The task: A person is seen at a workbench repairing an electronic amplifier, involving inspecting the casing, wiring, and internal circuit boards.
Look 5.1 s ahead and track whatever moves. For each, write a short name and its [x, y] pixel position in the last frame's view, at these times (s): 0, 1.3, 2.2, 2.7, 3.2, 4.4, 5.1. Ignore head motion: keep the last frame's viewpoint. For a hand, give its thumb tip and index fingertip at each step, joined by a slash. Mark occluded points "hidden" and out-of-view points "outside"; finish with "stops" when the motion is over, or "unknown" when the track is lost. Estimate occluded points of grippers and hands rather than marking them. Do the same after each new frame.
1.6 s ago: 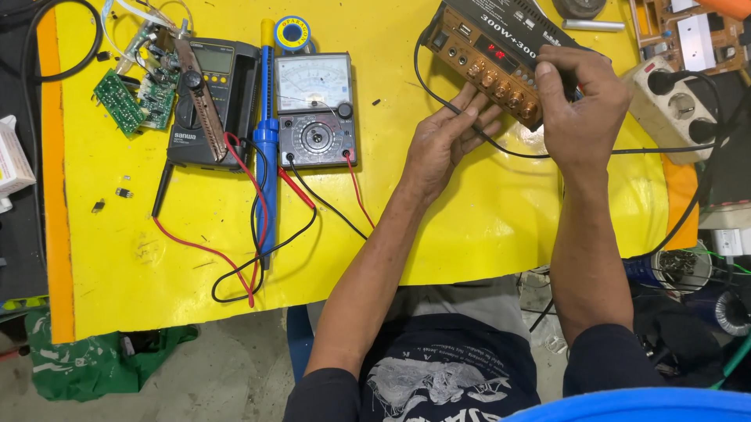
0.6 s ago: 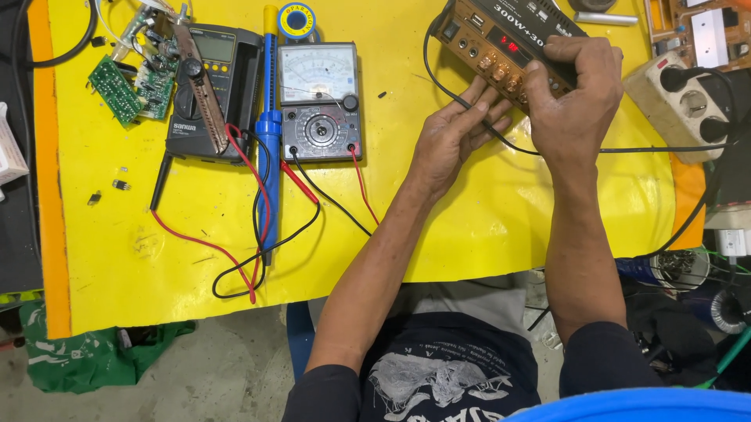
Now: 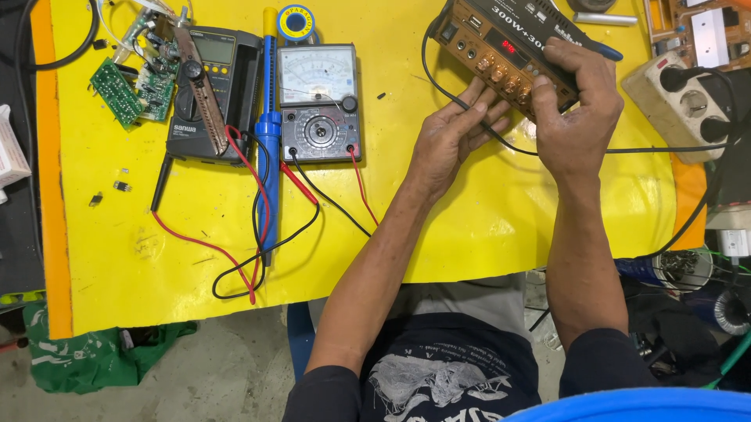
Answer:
right hand: [543, 83]/[547, 52] [537, 63]/[553, 60] [535, 63]/[550, 61] [536, 65]/[551, 61] [536, 65]/[550, 62] [524, 103]/[546, 114] [519, 101]/[549, 120]

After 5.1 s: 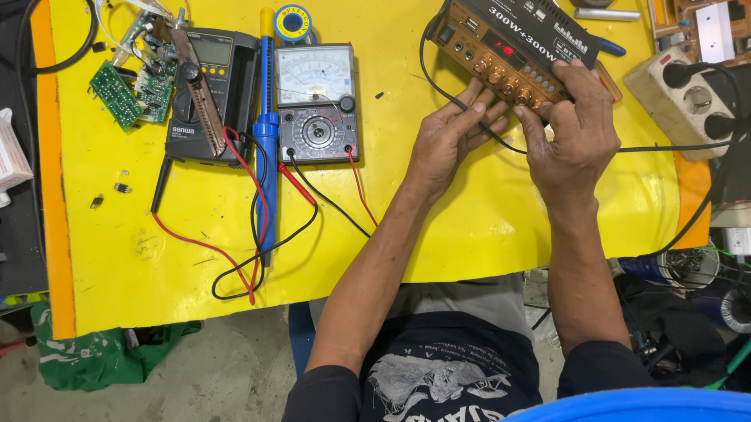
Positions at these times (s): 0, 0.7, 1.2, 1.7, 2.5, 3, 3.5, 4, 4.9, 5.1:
black amplifier with copper front panel: [513, 42] [513, 41] [515, 41] [516, 41] [517, 39] [513, 45] [508, 49] [511, 49] [512, 43] [522, 54]
left hand: [484, 106]/[496, 95] [483, 106]/[495, 95] [483, 106]/[490, 86] [483, 106]/[491, 90] [483, 105]/[491, 89] [478, 111]/[479, 86] [470, 117]/[472, 98] [472, 114]/[475, 94] [471, 112]/[483, 105] [462, 129]/[464, 132]
right hand: [517, 99]/[547, 118] [523, 109]/[546, 91] [534, 109]/[530, 99] [515, 105]/[535, 93] [527, 103]/[542, 110] [512, 117]/[526, 118] [501, 130]/[514, 129] [503, 126]/[522, 121] [489, 77]/[517, 47] [429, 66]/[467, 8]

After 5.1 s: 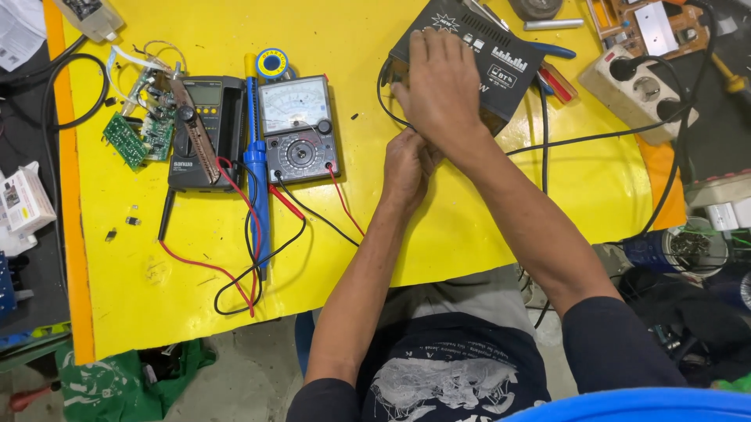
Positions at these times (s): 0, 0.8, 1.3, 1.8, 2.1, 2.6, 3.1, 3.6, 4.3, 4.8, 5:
black amplifier with copper front panel: [472, 68] [464, 68] [467, 65] [470, 63] [468, 66] [471, 84] [455, 92] [467, 111] [469, 109] [466, 106] [456, 89]
black power plug with cord: [669, 110] [669, 110] [669, 110] [677, 105] [682, 105] [724, 99] [568, 285] stops
black speaker cable: [546, 166] [546, 166] [546, 166] [546, 166] [546, 166] [546, 166] [546, 166] [553, 201] [552, 223] [552, 222] [579, 224]
left hand: [430, 139]/[431, 141] [440, 123]/[445, 122] [448, 96]/[450, 109] [482, 78]/[439, 90] [471, 85]/[437, 84] [451, 107]/[434, 104] [412, 116]/[418, 112] [421, 136]/[428, 111] [425, 137]/[428, 114] [425, 135]/[424, 113] [414, 128]/[417, 106]
right hand: [394, 87]/[418, 35] [587, 104]/[603, 87] [694, 116]/[702, 97] [693, 111]/[687, 94] [705, 109]/[694, 95] [724, 89]/[728, 84] [612, 214]/[579, 188] [567, 126]/[558, 116] [555, 122]/[544, 114] [557, 124]/[541, 117] [613, 141]/[591, 122]

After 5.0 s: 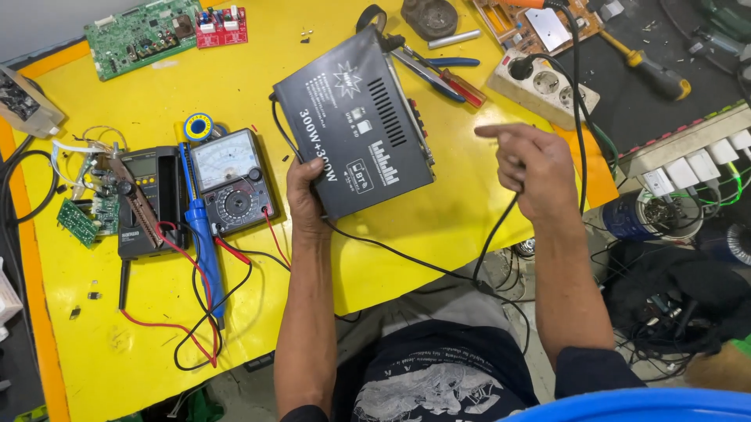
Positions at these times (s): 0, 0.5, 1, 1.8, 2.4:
black amplifier with copper front panel: [353, 123] [331, 92] [315, 134] [585, 251] outside
black speaker cable: [498, 223] [467, 268] hidden hidden hidden
left hand: [321, 165]/[324, 144] [286, 170]/[278, 120] [257, 217]/[255, 157] [563, 253]/[544, 226] [484, 241]/[485, 219]
right hand: [497, 144]/[478, 129] [423, 348]/[393, 295] [540, 243]/[523, 246] [624, 285]/[595, 238] outside

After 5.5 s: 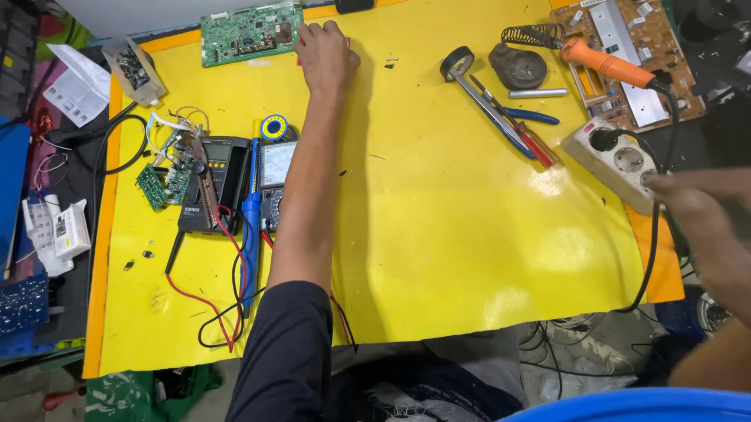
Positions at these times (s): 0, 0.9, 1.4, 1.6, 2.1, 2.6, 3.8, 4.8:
small red circuit board: [300, 52] [395, 113] [409, 114] [421, 146] [421, 156] stops
left hand: [341, 44]/[328, 35] [381, 92]/[394, 105] [422, 118]/[420, 106] [434, 156]/[429, 114] [405, 114]/[410, 112] [406, 109]/[411, 109] [404, 106]/[410, 105] [407, 112]/[414, 107]
right hand: [638, 171]/[624, 166] [414, 105]/[412, 108] [484, 91]/[483, 85] [489, 76]/[492, 74] [421, 108]/[419, 101] [420, 110]/[419, 106] [422, 107]/[420, 105] [422, 102]/[417, 99]

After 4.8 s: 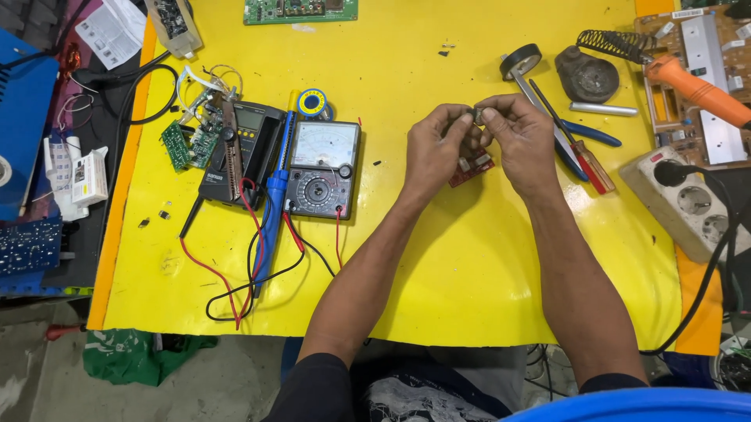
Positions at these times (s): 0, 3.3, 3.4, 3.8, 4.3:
small red circuit board: [472, 168] [453, 141] [454, 132] [452, 146] [446, 148]
right hand: [486, 111]/[481, 106] [491, 116]/[474, 131] [496, 103]/[474, 128] [469, 137]/[465, 121] [462, 137]/[462, 123]

